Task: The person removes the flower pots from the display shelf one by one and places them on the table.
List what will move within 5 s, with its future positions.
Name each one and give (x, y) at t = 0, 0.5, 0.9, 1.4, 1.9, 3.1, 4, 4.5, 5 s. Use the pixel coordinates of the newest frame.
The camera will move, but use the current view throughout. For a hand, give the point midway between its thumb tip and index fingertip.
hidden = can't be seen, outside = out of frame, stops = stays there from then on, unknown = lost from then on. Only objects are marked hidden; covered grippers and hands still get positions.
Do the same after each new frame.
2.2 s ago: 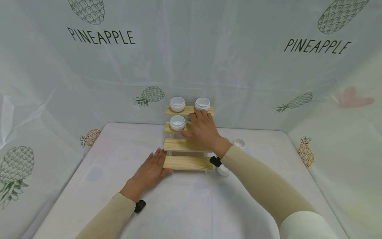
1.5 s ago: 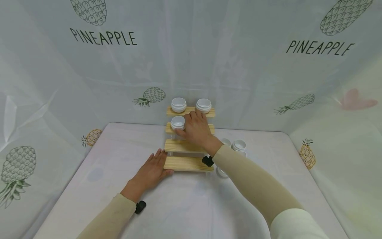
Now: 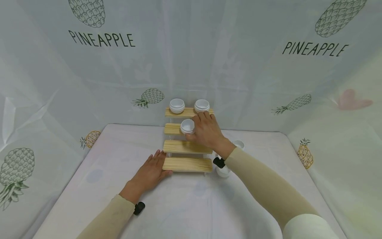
round white ceramic pot: (187, 126) (195, 133) (211, 139) (234, 150) (242, 165) (241, 170) stops
right hand: (191, 130) (198, 134) (216, 142) (238, 154) (247, 168) (246, 174) stops

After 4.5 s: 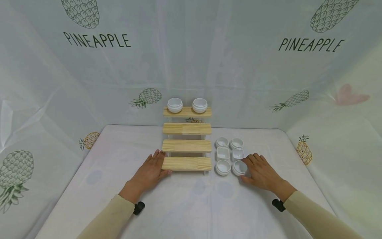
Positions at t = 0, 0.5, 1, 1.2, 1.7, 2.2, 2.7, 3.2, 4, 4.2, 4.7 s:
round white ceramic pot: (200, 105) (200, 105) (200, 105) (200, 105) (200, 105) (200, 105) (199, 105) (199, 105) (202, 109) (204, 112) (207, 127)
right hand: (244, 171) (245, 171) (243, 163) (238, 154) (223, 129) (208, 109) (203, 108) (204, 109) (207, 111) (208, 114) (212, 128)

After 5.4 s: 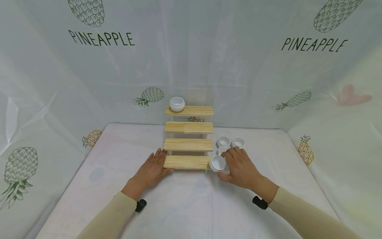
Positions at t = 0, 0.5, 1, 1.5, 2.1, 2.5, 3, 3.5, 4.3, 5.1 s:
round white ceramic pot: (218, 163) (223, 181) stops
round white ceramic pot: (177, 104) (177, 104) (177, 104) (177, 104) (177, 104) (177, 104) (177, 104) (177, 104) (175, 103) (187, 112)
right hand: (222, 167) (226, 184) (228, 185) (229, 185) (229, 185) (229, 175) (210, 138) (190, 111) (178, 105) (190, 114)

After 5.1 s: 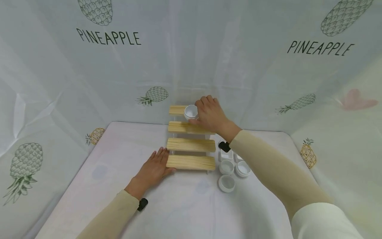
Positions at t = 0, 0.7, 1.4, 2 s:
round white ceramic pot: (191, 112) (217, 141) (243, 179) (245, 186)
right hand: (194, 114) (221, 144) (248, 182) (250, 189)

